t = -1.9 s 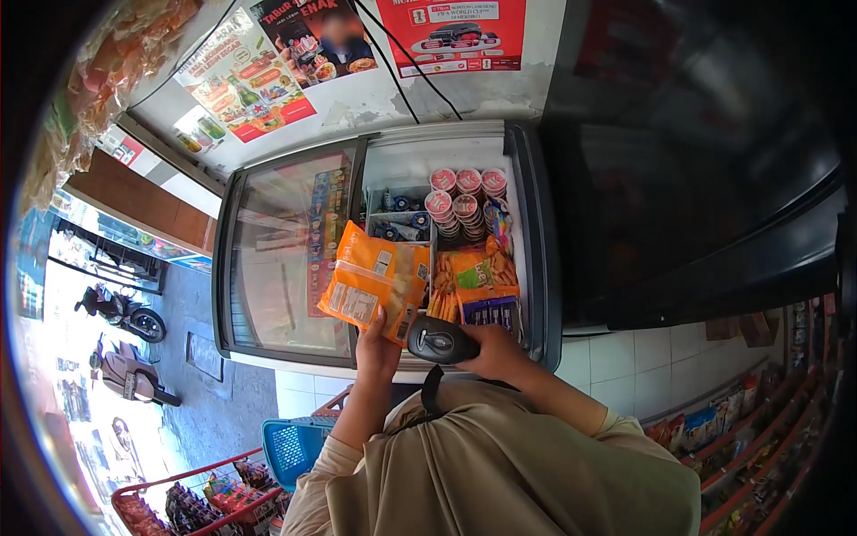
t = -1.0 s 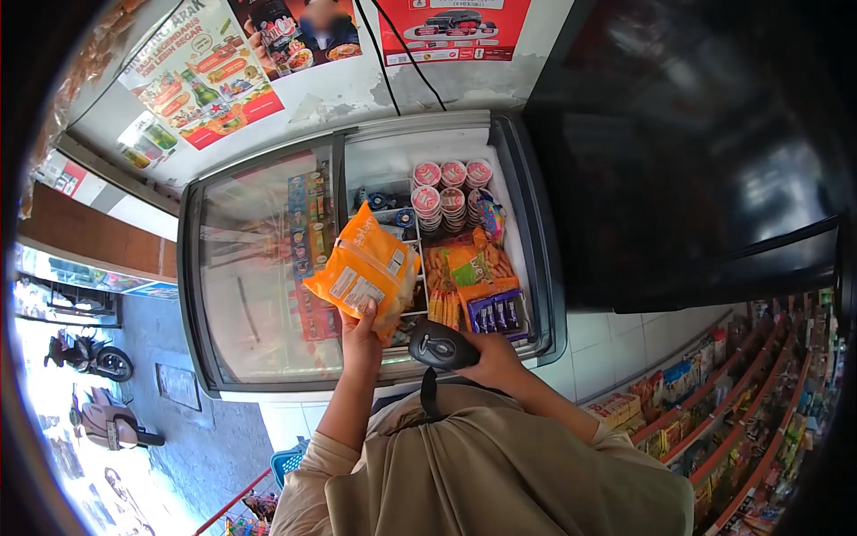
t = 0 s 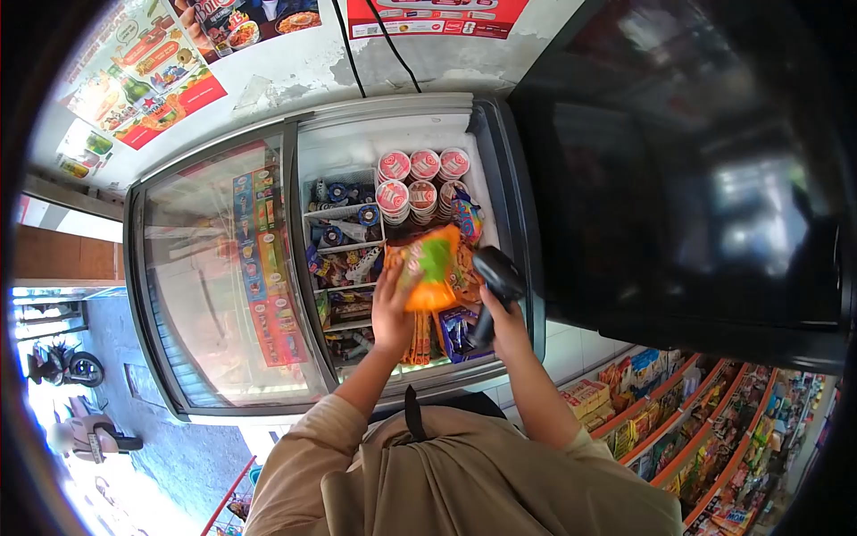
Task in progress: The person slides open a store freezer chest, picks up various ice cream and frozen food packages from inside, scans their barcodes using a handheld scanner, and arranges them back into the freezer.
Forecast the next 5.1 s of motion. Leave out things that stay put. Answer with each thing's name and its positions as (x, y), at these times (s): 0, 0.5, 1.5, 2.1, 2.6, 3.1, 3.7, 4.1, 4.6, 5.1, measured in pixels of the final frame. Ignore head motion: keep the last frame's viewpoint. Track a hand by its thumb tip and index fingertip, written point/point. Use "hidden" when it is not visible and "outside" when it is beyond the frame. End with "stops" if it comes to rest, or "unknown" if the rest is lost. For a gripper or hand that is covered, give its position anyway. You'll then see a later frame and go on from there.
black handheld barcode scanner: (497, 276) (490, 287) (568, 299) (485, 249) (438, 242) (441, 239) (498, 276) (519, 280) (534, 290) (529, 296)
orange and green frozen nugget bag: (430, 269) (446, 319) (508, 319) (444, 277) (424, 266) stops
left hand: (405, 298)/(415, 268) (387, 319)/(375, 296) (433, 256)/(427, 252) (415, 269)/(414, 255) (414, 261)/(400, 243) (432, 274)/(403, 244) (447, 283)/(450, 250) (453, 271)/(453, 254) (472, 320)/(470, 293) (405, 314)/(391, 304)
right hand: (483, 290)/(479, 285) (469, 319)/(475, 298) (534, 327)/(547, 301) (467, 276)/(474, 252) (435, 268)/(437, 251) (439, 262)/(438, 251) (494, 301)/(493, 288) (513, 305)/(514, 296) (528, 314)/(530, 308) (525, 323)/(526, 313)

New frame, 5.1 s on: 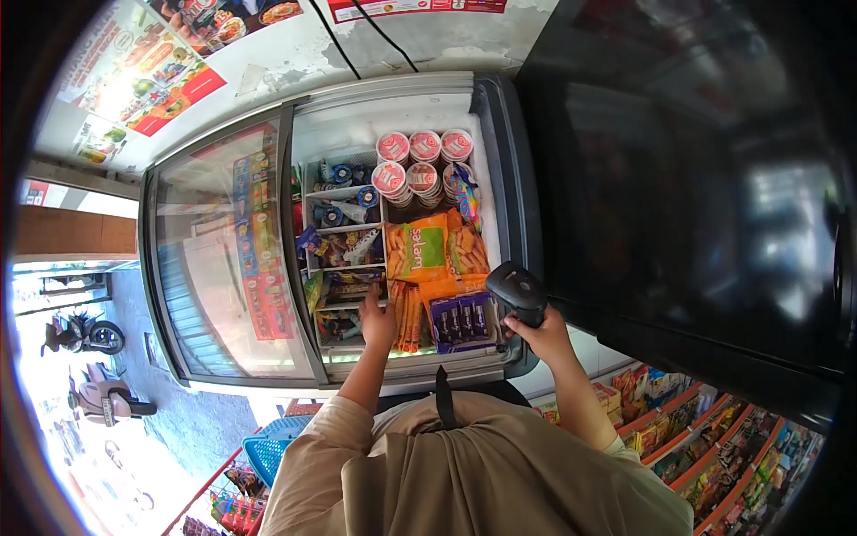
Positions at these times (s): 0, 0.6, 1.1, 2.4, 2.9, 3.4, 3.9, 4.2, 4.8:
black handheld barcode scanner: (517, 291) (492, 305) (474, 315) (478, 310) (436, 304) (403, 370) (434, 382) (412, 404) (397, 396)
pink ice cream cup: (390, 177) (390, 177) (390, 177) (361, 177) (256, 257) (317, 336) (326, 376) (319, 387) (304, 375)
left hand: (394, 299)/(382, 287) (404, 326)/(387, 310) (408, 328)/(392, 296) (363, 181)/(359, 176) (219, 274)/(277, 230) (304, 356)/(303, 302) (319, 420)/(295, 345) (340, 438)/(303, 343) (262, 402)/(302, 342)
right hand: (509, 320)/(513, 308) (485, 336)/(491, 322) (467, 347)/(476, 333) (465, 340)/(469, 337) (420, 338)/(423, 322) (375, 417)/(374, 366) (400, 423)/(396, 380) (385, 446)/(379, 406) (406, 430)/(392, 394)

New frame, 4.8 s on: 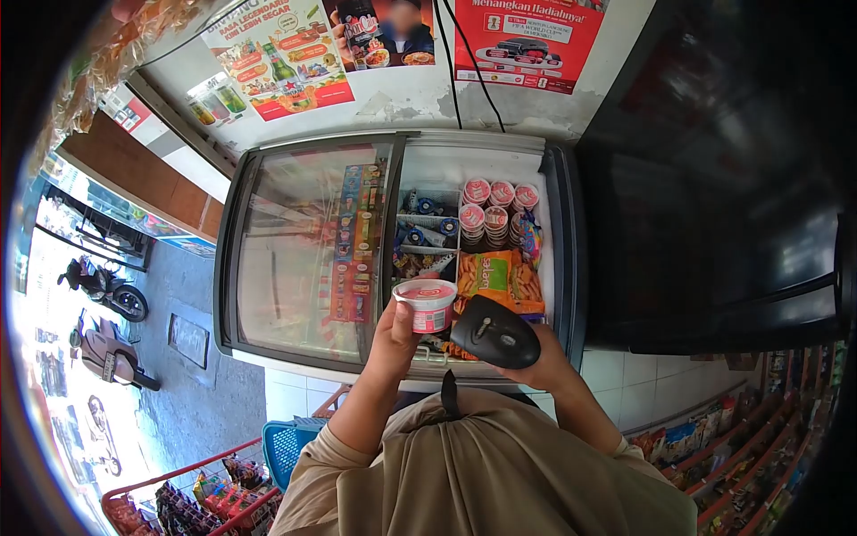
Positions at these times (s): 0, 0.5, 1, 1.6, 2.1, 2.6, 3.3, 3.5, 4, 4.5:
black handheld barcode scanner: (494, 334) (495, 325) (557, 323) (552, 293) (515, 252) (513, 258) (515, 265) (516, 266) (517, 266) (533, 268)
pink ice cream cup: (426, 304) (437, 291) (459, 232) (477, 219) (482, 235) (475, 246) (473, 254) (473, 256) (475, 253) (472, 208)
left hand: (401, 302)/(431, 279) (423, 287)/(439, 273) (471, 249)/(441, 216) (468, 214)/(476, 220) (469, 227)/(488, 242) (463, 237)/(480, 249) (462, 242)/(478, 257) (461, 241)/(477, 258) (465, 239)/(478, 252) (476, 222)/(464, 195)
right hand: (494, 367)/(491, 331) (498, 358)/(494, 320) (548, 349)/(554, 332) (546, 313)/(552, 297) (520, 271)/(520, 254) (518, 274)/(519, 263) (518, 281)/(517, 268) (519, 283)/(519, 270) (520, 283)/(520, 272) (532, 284)/(533, 274)

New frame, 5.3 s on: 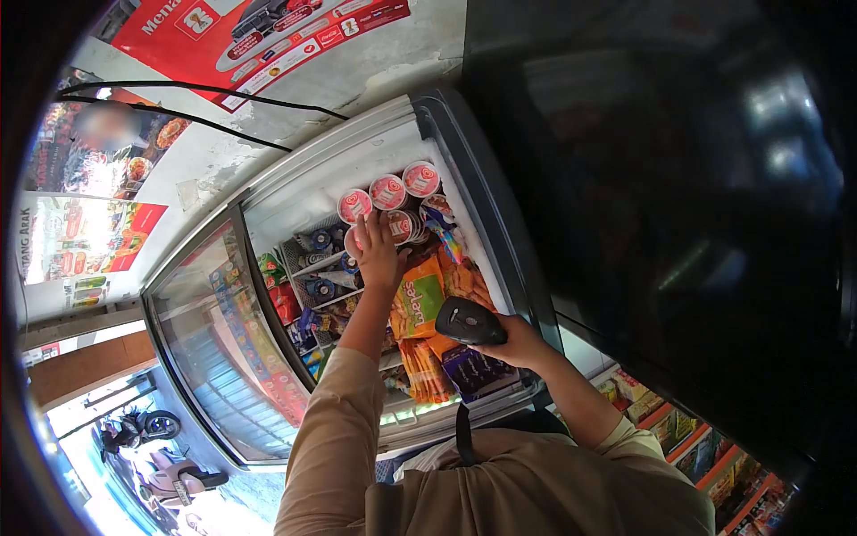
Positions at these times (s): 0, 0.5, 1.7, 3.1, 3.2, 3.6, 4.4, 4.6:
black handheld barcode scanner: (469, 323) (483, 324) (474, 323) (464, 357) (464, 360) (472, 364) (484, 355) (490, 345)
brown ice cream cup: (398, 226) (398, 225) (389, 277) (413, 331) (411, 333) (415, 343) (433, 333) (429, 321)
left hand: (408, 248)/(380, 215) (407, 243)/(389, 209) (366, 295)/(386, 256) (416, 344)/(409, 316) (414, 346)/(407, 320) (413, 352)/(412, 329) (428, 331)/(431, 323) (425, 319)/(429, 311)
right hand: (476, 352)/(473, 325) (488, 351)/(488, 329) (476, 357)/(474, 335) (477, 384)/(475, 357) (477, 387)/(475, 358) (487, 389)/(481, 361) (497, 381)/(499, 356) (496, 369)/(496, 349)

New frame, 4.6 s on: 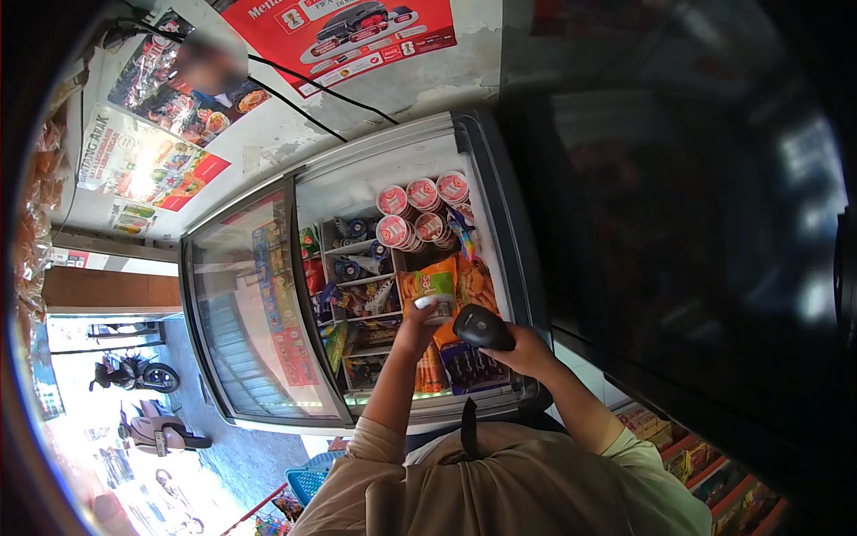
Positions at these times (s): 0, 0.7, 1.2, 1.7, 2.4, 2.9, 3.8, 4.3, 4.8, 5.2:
black handheld barcode scanner: (482, 328) (513, 319) (515, 319) (511, 320) (341, 360) (248, 325) (246, 320) (269, 343) (280, 377) (298, 382)
brown ice cream cup: (435, 307) (429, 231) (433, 225) (426, 227) stops
ice cream cone in silver and blue wrapper: (367, 261) (367, 261) (367, 261) (367, 261) (367, 261) (353, 260) (371, 269) (336, 289) (333, 324) (333, 334)
left hand: (431, 299)/(437, 296) (438, 248)/(416, 225) (438, 238)/(427, 211) (431, 244)/(424, 215) (362, 370)/(371, 357) (248, 339)/(262, 331) (247, 340)/(257, 334) (273, 360)/(288, 347) (292, 398)/(301, 383) (315, 399)/(311, 385)
right hand: (483, 350)/(487, 334) (507, 343)/(506, 336) (508, 345)/(505, 336) (505, 345)/(504, 340) (364, 397)/(349, 349) (352, 266)/(353, 248) (369, 252)/(376, 256) (348, 295)/(342, 295) (344, 348)/(345, 325) (344, 364)/(338, 339)

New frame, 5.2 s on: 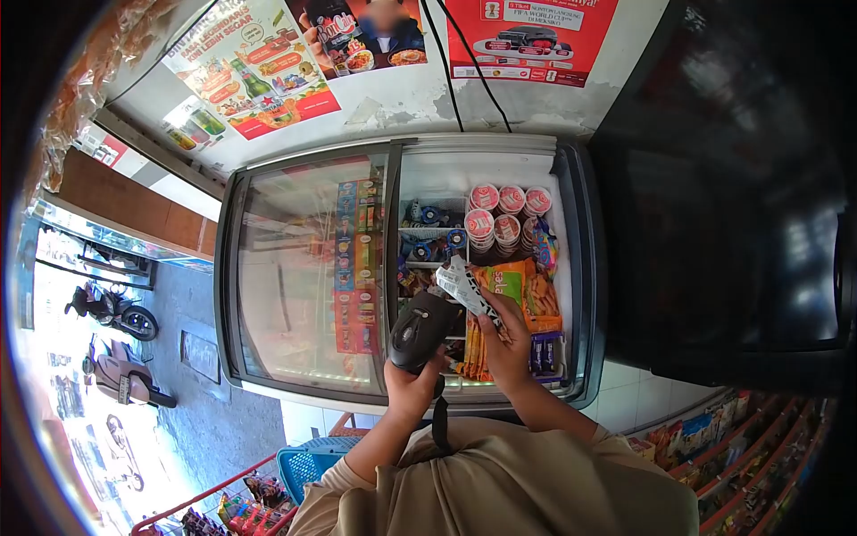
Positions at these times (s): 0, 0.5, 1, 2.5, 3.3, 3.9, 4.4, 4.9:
black handheld barcode scanner: (420, 331) (419, 323) (416, 295) (330, 267) (343, 271) (346, 271) stops
ice cream cone in silver and blue wrapper: (466, 289) (460, 286) (458, 273) (428, 210) (430, 217) (435, 219) (425, 210) (435, 224)
left hand: (440, 350)/(436, 336) (436, 342)/(432, 330) (424, 313)/(422, 301) (324, 280)/(334, 283) (330, 281)/(344, 286) (334, 282)/(348, 288) stops
right hand: (481, 317)/(485, 291) (484, 306)/(483, 285) (483, 280)/(469, 269) (436, 207)/(440, 199) (430, 214)/(445, 208) (450, 246)/(455, 230) (430, 204)/(441, 211) (432, 253)/(447, 250)

